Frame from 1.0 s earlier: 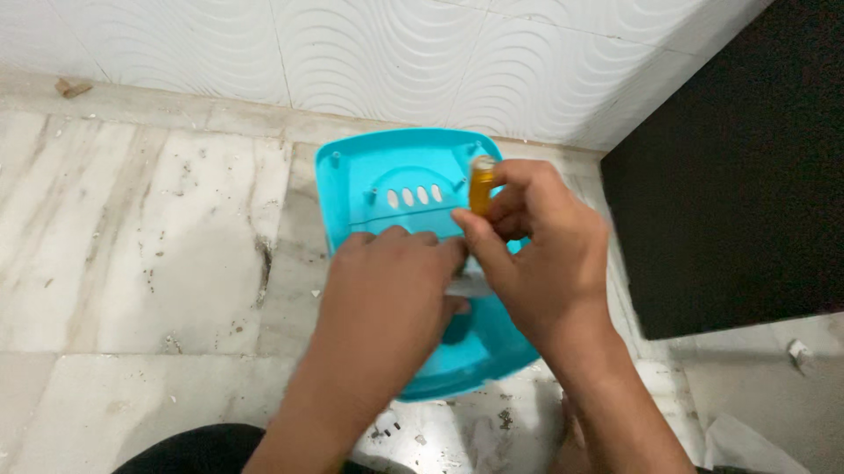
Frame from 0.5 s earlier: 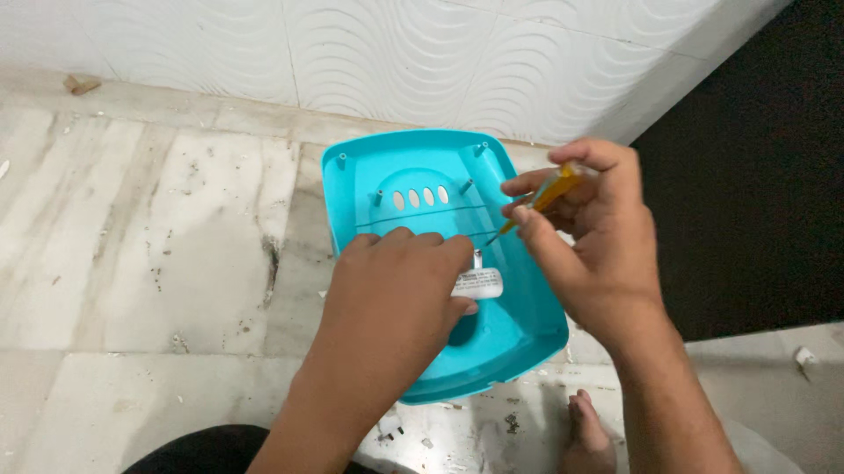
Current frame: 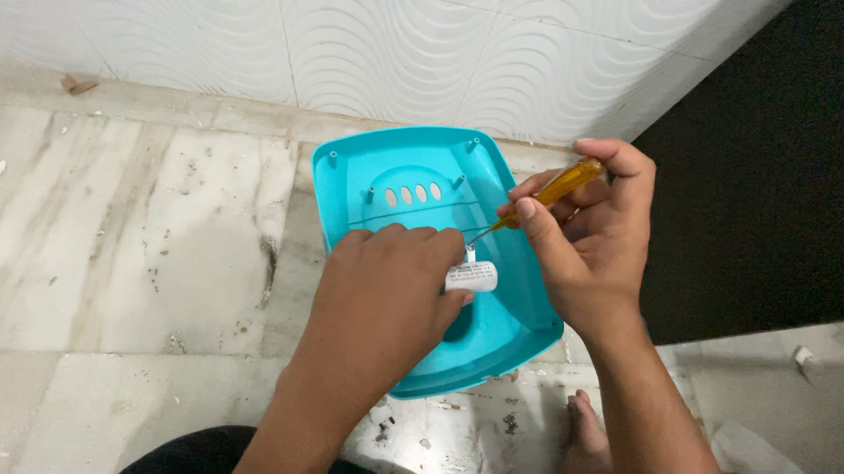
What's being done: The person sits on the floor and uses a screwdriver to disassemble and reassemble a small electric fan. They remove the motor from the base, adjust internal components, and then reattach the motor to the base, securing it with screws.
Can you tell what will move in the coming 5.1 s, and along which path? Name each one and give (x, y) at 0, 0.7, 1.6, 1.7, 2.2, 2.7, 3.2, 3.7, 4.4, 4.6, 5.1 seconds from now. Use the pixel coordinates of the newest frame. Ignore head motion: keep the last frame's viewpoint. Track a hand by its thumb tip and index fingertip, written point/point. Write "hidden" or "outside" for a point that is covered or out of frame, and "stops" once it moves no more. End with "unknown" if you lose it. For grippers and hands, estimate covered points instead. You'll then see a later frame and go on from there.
yellow-handled screwdriver: (541, 199) (539, 208) (526, 201) (519, 197) (520, 198) (527, 200) (535, 198) (570, 307) (589, 381) (595, 403) (609, 457)
teal plastic fan base: (435, 259) (431, 259) (434, 258) (438, 259) (434, 255) (430, 254) (423, 251) (390, 317) outside outside outside
left hand: (467, 298)/(449, 275) (459, 303)/(452, 263) (461, 304)/(457, 262) (466, 303)/(457, 265) (468, 295)/(453, 257) (469, 294)/(449, 261) (465, 292)/(452, 258) (440, 397)/(422, 359) outside outside outside
right hand: (525, 203)/(578, 156) (518, 214)/(570, 167) (503, 213)/(546, 151) (495, 217)/(536, 142) (497, 204)/(537, 148) (504, 196)/(556, 150) (514, 189)/(581, 136) (535, 295)/(536, 298) (566, 448)/(544, 435) (558, 453)/(540, 442) (577, 433)/(572, 432)

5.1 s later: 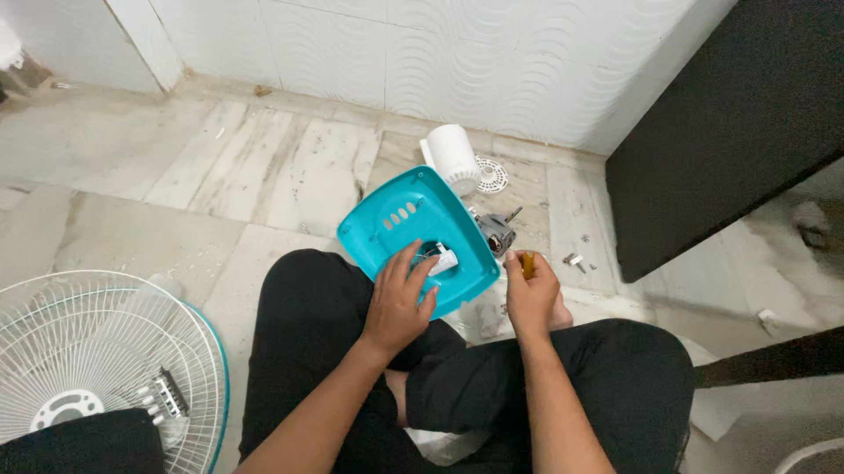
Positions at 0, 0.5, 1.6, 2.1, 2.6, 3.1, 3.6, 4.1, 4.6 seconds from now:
yellow-handled screwdriver: (527, 269) (531, 266) (222, 363) (242, 364) (259, 356) (357, 283) (429, 271) (443, 238) (426, 234)
black push-button switch assembly: (165, 396) (165, 396) (165, 396) (164, 391) (167, 367) (296, 273) (385, 257) (401, 228) (394, 233)
left hand: (436, 290)/(435, 256) (415, 280)/(410, 248) (141, 378)/(119, 357) (179, 383)/(154, 368) (178, 361)/(162, 340) (296, 267)/(288, 237) (376, 258)/(378, 233) (358, 246)/(336, 217) (355, 245)/(345, 217)
right hand: (511, 254)/(511, 259) (507, 248)/(506, 249) (188, 384)/(185, 374) (204, 375)/(201, 370) (224, 364)/(217, 354) (328, 288)/(322, 279) (406, 271)/(404, 268) (420, 241)/(421, 228) (417, 237)/(414, 222)

